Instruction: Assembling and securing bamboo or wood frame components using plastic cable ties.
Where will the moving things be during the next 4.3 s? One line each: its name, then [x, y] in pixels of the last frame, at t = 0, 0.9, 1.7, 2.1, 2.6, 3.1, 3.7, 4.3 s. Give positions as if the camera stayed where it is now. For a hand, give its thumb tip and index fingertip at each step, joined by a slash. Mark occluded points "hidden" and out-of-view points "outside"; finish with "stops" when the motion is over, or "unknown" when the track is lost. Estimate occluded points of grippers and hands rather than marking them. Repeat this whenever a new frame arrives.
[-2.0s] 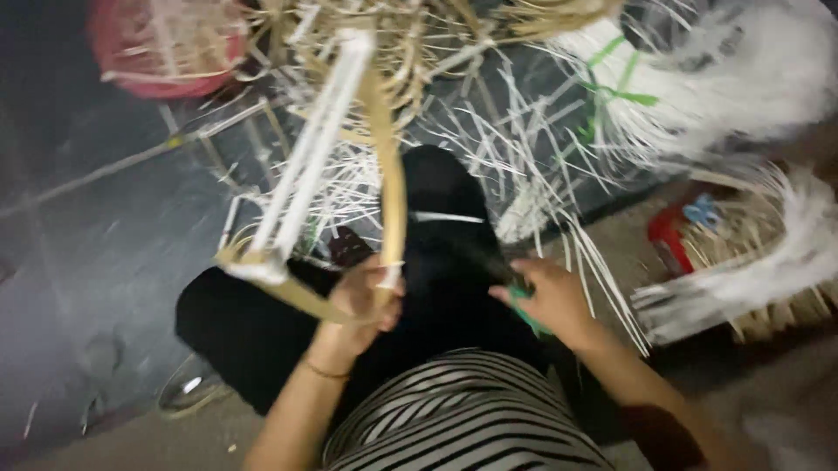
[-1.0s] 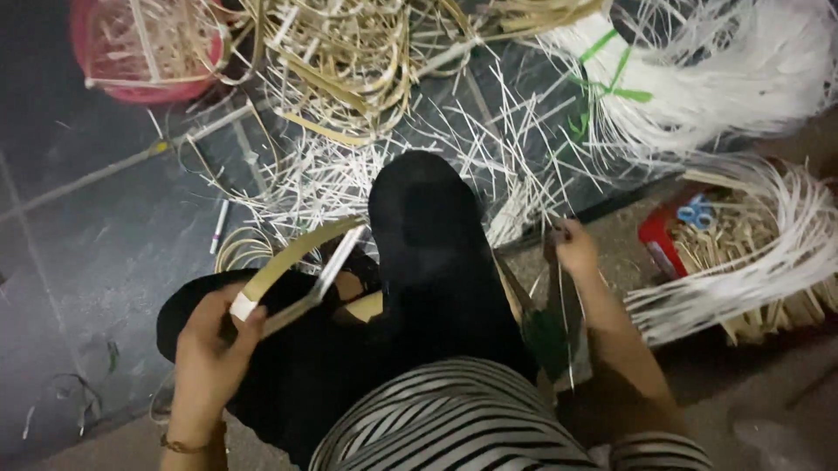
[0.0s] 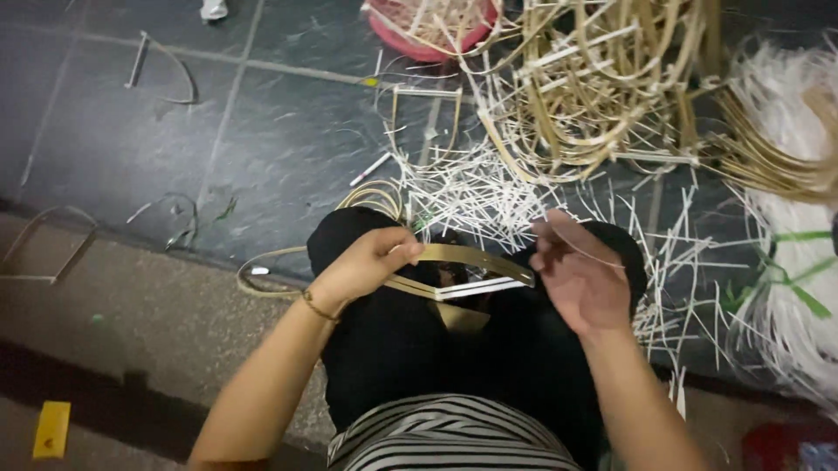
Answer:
bound bamboo arch frame with white crossbars: [465, 271] [454, 269] [453, 271] [454, 270] [460, 266] [458, 275] [454, 270] [448, 270]
white plastic tie strip: [579, 246] [457, 348] [438, 171] [432, 231] [474, 342] [419, 206] [479, 338] [428, 271]
left hand: [420, 249]/[414, 263] [425, 290]/[419, 271] [422, 280]/[431, 257] [420, 278]/[428, 254] [424, 276]/[430, 258] [429, 287]/[439, 262] [425, 283]/[427, 268] [428, 277]/[434, 263]
right hand: [572, 254]/[558, 216] [442, 315]/[443, 312] [430, 232]/[442, 235] [433, 258]/[441, 264] [434, 320]/[439, 308] [424, 242]/[439, 263] [441, 285]/[436, 284] [456, 283]/[456, 280]

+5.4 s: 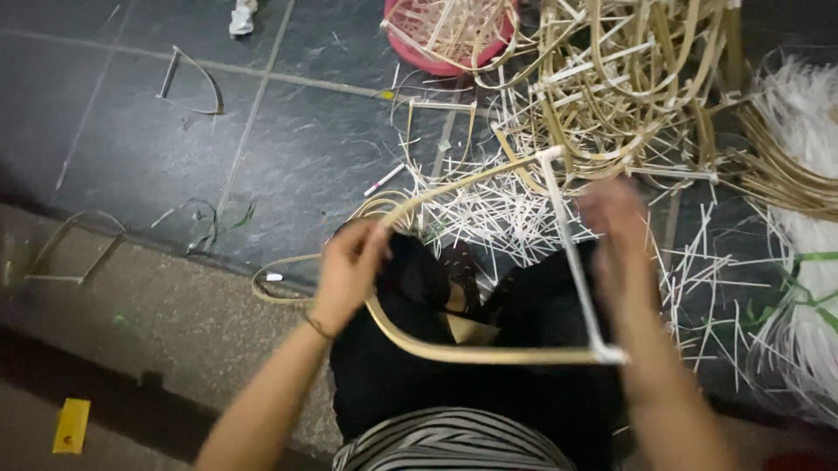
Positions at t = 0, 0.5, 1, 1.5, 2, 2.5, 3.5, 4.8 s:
bound bamboo arch frame with white crossbars: [484, 268] [443, 228] [485, 240] [473, 243] [453, 231] [482, 242] [452, 219] [475, 233]
white plastic tie strip: hidden [461, 274] [447, 268] [453, 269] [458, 270] [460, 271] [463, 274] [477, 266]
left hand: [382, 232]/[384, 224] [426, 267]/[437, 286] [436, 266]/[453, 279] [437, 270]/[455, 282] [438, 276]/[449, 280] [449, 276]/[462, 284] [449, 265]/[463, 275] [445, 271]/[448, 274]
right hand: [595, 203]/[578, 187] [461, 286]/[449, 280] [448, 269]/[455, 264] [455, 272]/[460, 256] [458, 290]/[458, 273] [462, 316]/[450, 306] [465, 332]/[455, 328] [738, 371]/[722, 362]

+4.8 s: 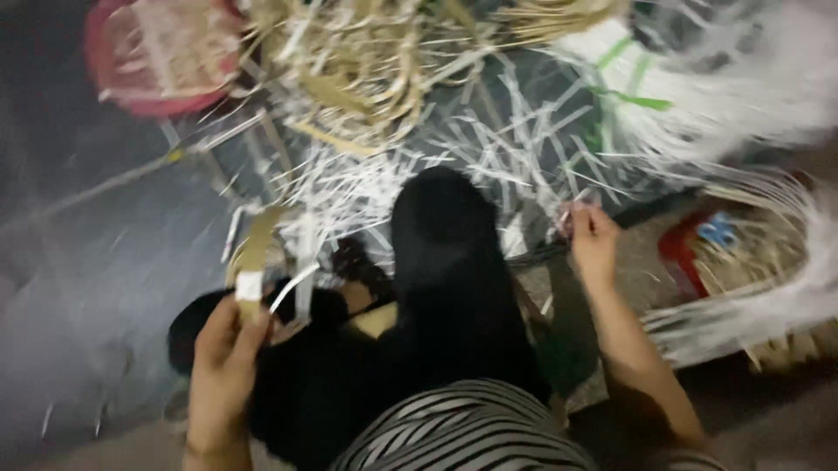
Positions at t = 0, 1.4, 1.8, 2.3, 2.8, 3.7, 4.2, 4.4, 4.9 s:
bound bamboo arch frame with white crossbars: [268, 259] [297, 325] [313, 326] [286, 332] [284, 340] [314, 319] [310, 329] [300, 326] [317, 331]
white plastic tie strip: [293, 285] [266, 396] [296, 392] [273, 395] [284, 395] [279, 402] [285, 407] [276, 400] [270, 385]
white plastic tie strip: [576, 209] [339, 403] [242, 230] [281, 338] [365, 386] [332, 394] [273, 257] [286, 334] [280, 264]
left hand: [261, 313]/[269, 312] [275, 350]/[267, 325] [291, 356]/[282, 331] [281, 348]/[278, 326] [286, 350]/[280, 325] [289, 349]/[285, 331] [294, 355]/[289, 328] [288, 346]/[286, 327] [303, 357]/[294, 340]
right hand: [577, 208]/[565, 208] [304, 351]/[283, 350] [266, 296]/[285, 292] [299, 359]/[299, 350] [308, 339]/[307, 334] [314, 379]/[307, 379] [300, 300]/[321, 301] [332, 322]/[321, 320] [284, 301]/[302, 301]

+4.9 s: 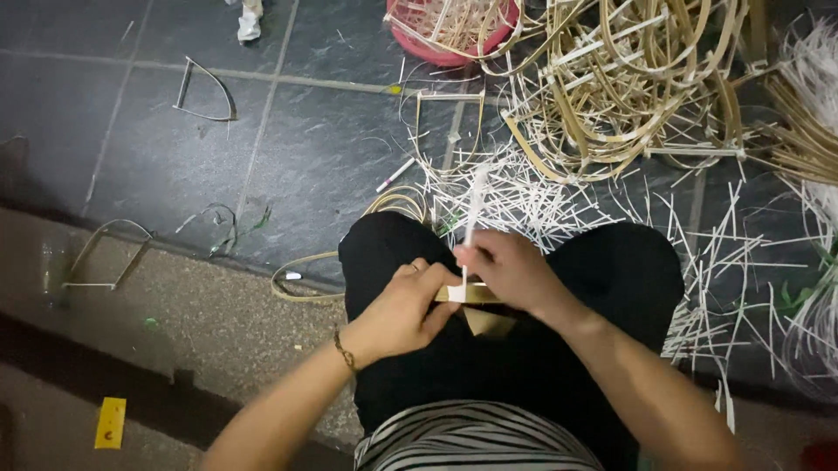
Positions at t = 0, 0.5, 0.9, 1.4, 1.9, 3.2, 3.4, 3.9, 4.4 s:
bound bamboo arch frame with white crossbars: [479, 294] [478, 283] [481, 233] [475, 226] [487, 227] [477, 228] [478, 229] [470, 223] [464, 226]
white plastic tie strip: [411, 311] [407, 298] [404, 288] [415, 285] [419, 289] [427, 283] [426, 282] [425, 276] hidden
white plastic tie strip: [471, 222] [427, 239] [454, 262] [448, 264] [455, 264] hidden hidden hidden [479, 264]
left hand: [455, 308]/[458, 289] [395, 230]/[396, 223] [426, 251]/[439, 278] [440, 256]/[455, 268] [445, 259]/[460, 265] [457, 258]/[474, 268] [453, 253]/[473, 263] [451, 260]/[463, 268] [458, 257]/[478, 256]
right hand: [458, 252]/[466, 262] [592, 183]/[565, 181] [483, 283]/[477, 274] [467, 247]/[469, 239] [461, 264]/[468, 258] [480, 248]/[477, 243] [482, 246]/[473, 239] [478, 254]/[475, 251] [474, 259]/[458, 262]

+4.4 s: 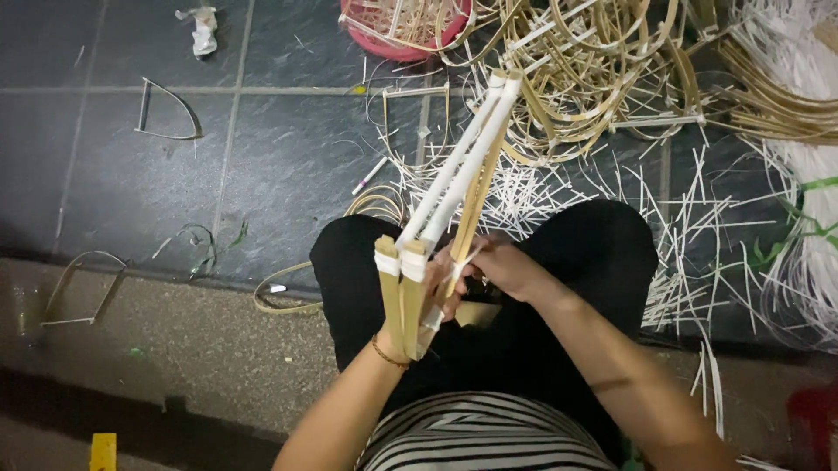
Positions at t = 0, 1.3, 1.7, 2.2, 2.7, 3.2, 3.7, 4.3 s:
bound bamboo arch frame with white crossbars: [445, 222] [436, 208] [364, 191] [379, 197] [358, 241] [358, 238] [398, 217] [481, 327]
green-handled scissors: hidden hidden hidden [620, 415] [603, 368] [554, 330] [565, 324] [559, 332]
white plastic tie strip: hidden [406, 273] [402, 272] [435, 287] [450, 315] [441, 318] [441, 306] [434, 297]
white plastic tie strip: [465, 259] hidden [457, 288] [483, 326] [507, 355] [526, 342] [535, 300] hidden
left hand: [442, 255]/[463, 252] [429, 258]/[441, 260] [425, 241]/[438, 255] [477, 249]/[482, 238] [484, 257]/[494, 257] [479, 259]/[489, 262] [485, 261]/[491, 262] [487, 243]/[493, 231]
right hand: [459, 254]/[443, 259] [450, 291]/[442, 284] [540, 320]/[522, 325] [618, 436]/[638, 406] [600, 396]/[629, 345] [549, 354]/[575, 322] [561, 355]/[592, 308] [551, 371]/[560, 301]

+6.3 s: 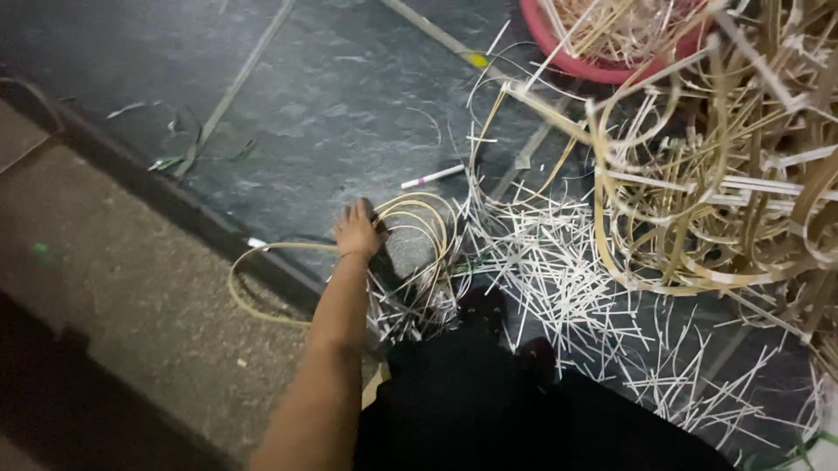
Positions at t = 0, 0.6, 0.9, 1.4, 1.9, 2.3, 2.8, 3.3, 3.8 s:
pair of bamboo arches with white crossbars: [409, 255] [414, 255] [417, 249] [559, 332] [583, 437] [579, 451] [602, 419] [569, 442] [564, 443]
left hand: [386, 231]/[360, 195] [371, 244]/[371, 237] [368, 262]/[366, 250] [422, 341]/[422, 305] [474, 402]/[485, 382] [474, 411]/[486, 380] [477, 435]/[487, 383] [462, 448]/[467, 403] [457, 454]/[465, 411]

